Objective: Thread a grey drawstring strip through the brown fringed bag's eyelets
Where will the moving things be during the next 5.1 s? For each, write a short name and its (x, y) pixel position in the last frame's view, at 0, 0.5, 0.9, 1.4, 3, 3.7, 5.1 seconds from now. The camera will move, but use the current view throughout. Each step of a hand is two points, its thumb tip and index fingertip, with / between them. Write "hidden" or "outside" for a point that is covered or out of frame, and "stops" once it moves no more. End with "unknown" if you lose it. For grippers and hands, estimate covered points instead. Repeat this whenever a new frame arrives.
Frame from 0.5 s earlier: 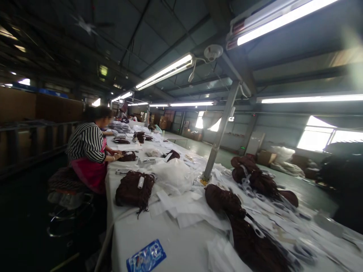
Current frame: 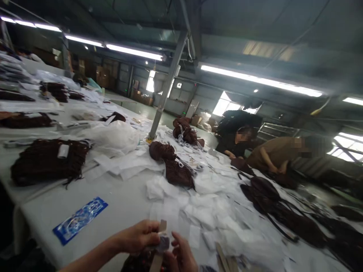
grey coiled strap: (163, 243) (163, 248) (157, 251) (156, 256) (159, 256) (156, 246) (156, 244)
grey-brown cardboard strip: (159, 248) (157, 250) (155, 251) (160, 248) (162, 245) (158, 242) (161, 239)

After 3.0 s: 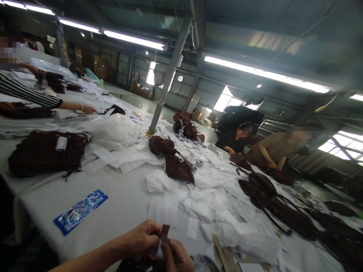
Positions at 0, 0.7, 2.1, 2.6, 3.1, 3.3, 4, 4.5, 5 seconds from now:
grey coiled strap: (159, 249) (156, 238) (156, 237) (156, 238) (155, 238) (155, 238) (146, 234) (160, 235) (154, 239)
left hand: (162, 242)/(164, 248) (160, 218)/(152, 228) (160, 244)/(166, 215) unknown

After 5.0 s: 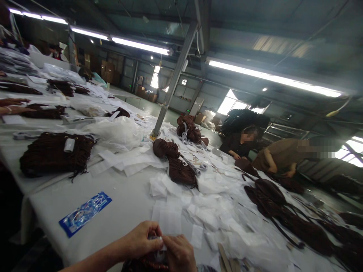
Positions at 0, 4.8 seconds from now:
grey coiled strap: (158, 248) (150, 253)
left hand: (162, 242)/(161, 242) (158, 246)/(156, 254)
right hand: (169, 248)/(157, 241) outside/(168, 267)

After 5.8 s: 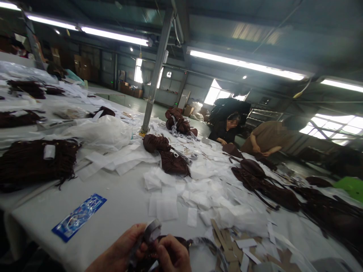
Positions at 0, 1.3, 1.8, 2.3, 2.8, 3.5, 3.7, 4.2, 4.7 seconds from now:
brown fringed bag: (156, 258) (156, 258) (156, 258) (156, 258) (156, 258) (154, 262) (155, 261) (152, 250) (152, 254)
grey coiled strap: (149, 232) (161, 248) (155, 247) (151, 242) (159, 237) (132, 201) stops
grey-brown cardboard strip: (155, 228) (159, 241) (156, 240) (153, 242) (160, 235) (133, 200) stops
left hand: (154, 227)/(153, 240) (160, 245)/(165, 256) (156, 233)/(153, 250) (154, 240)/(154, 243) (161, 227)/(163, 207) (134, 225)/(138, 214) (152, 250)/(152, 239) (150, 230)/(143, 231) (147, 221)/(147, 224)

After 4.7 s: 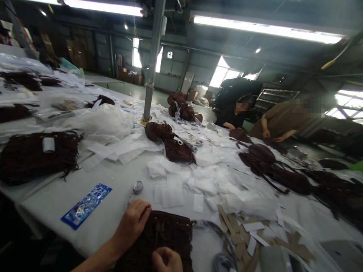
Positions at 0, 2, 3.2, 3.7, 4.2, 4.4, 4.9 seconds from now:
brown fringed bag: (159, 243) (155, 251) (150, 261) (151, 260) (151, 255) (153, 249) (154, 248)
left hand: (152, 210)/(152, 213) (166, 215)/(166, 223) (149, 221)/(159, 225) (166, 235)/(163, 240) unknown

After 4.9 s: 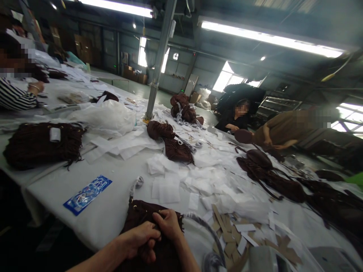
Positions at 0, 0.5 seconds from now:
right hand: (155, 213)/(163, 223) (161, 205)/(161, 213)

